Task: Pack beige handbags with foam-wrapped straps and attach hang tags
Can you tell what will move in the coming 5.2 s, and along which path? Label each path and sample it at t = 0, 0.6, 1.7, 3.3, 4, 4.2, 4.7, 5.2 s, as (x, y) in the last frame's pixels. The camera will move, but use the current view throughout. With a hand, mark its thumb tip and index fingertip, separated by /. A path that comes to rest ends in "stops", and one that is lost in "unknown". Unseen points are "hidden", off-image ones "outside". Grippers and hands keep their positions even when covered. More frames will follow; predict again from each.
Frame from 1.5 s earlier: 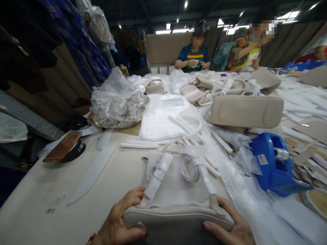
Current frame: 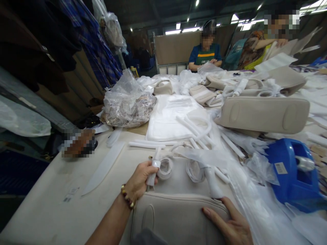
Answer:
beige handbag: (181, 208) (181, 205) (181, 197) (178, 205) stops
translucent white foam strip: (202, 157) (202, 157) (202, 157) (176, 160) (191, 141) (178, 143) (182, 183) (179, 188)
left hand: (160, 169)/(160, 168) (153, 189)/(152, 183) (182, 165)/(184, 155) (180, 165)/(187, 157) (179, 167)/(183, 157) (179, 168)/(183, 158) (170, 160)/(176, 154) (174, 160)/(179, 155)
right hand: (207, 206)/(209, 200) (206, 204)/(208, 191) (202, 199)/(205, 191) (183, 154)/(180, 156) (198, 137)/(197, 140) (186, 147)/(187, 151) (186, 208)/(186, 207) (177, 219)/(178, 218)

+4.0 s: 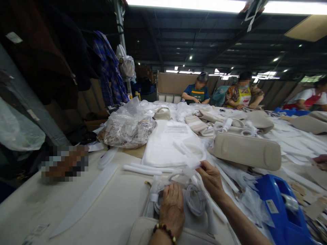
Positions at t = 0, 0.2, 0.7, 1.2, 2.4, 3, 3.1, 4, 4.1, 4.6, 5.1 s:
translucent white foam strip: (190, 170) (177, 172) (182, 223) (179, 230) outside outside outside outside outside outside outside
left hand: (176, 200)/(181, 188) (176, 200)/(181, 188) (169, 190)/(174, 183) (172, 190)/(177, 185) outside outside outside outside outside outside outside/(171, 242)
right hand: (197, 167)/(196, 170) (187, 177)/(187, 182) outside outside outside outside outside unknown

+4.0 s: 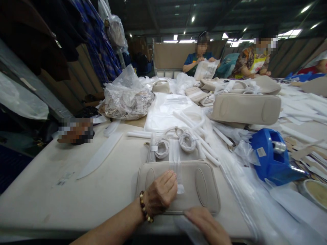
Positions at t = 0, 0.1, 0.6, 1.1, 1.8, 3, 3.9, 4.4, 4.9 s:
translucent white foam strip: (178, 180) (178, 180) (176, 171) (178, 175) (177, 177) (179, 190) (178, 190) (178, 176) (177, 173)
left hand: (174, 187)/(179, 183) (174, 187)/(179, 184) (173, 186)/(180, 179) (169, 187)/(172, 175) (169, 194)/(179, 184) (181, 216)/(183, 187) (181, 215)/(183, 185) (176, 202)/(178, 194) (173, 196)/(174, 202)

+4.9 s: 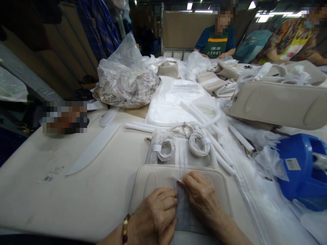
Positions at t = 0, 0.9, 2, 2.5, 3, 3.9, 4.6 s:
translucent white foam strip: (182, 184) (181, 182) hidden hidden (183, 178) (183, 179) (181, 177)
left hand: (177, 217)/(177, 223) (175, 201)/(185, 191) unknown
right hand: (184, 179)/(186, 191) (255, 202)/(260, 193) outside outside (254, 228)/(261, 236) (180, 168)/(179, 158) (185, 221)/(174, 206)

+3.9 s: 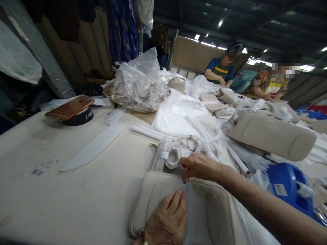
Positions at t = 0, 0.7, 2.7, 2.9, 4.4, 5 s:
left hand: (186, 218)/(188, 203) (184, 220)/(189, 203) (191, 226)/(191, 205) (192, 227)/(191, 206) (164, 165)/(159, 158) (166, 153)/(163, 149)
right hand: (185, 180)/(184, 169) (194, 236)/(180, 219) unknown

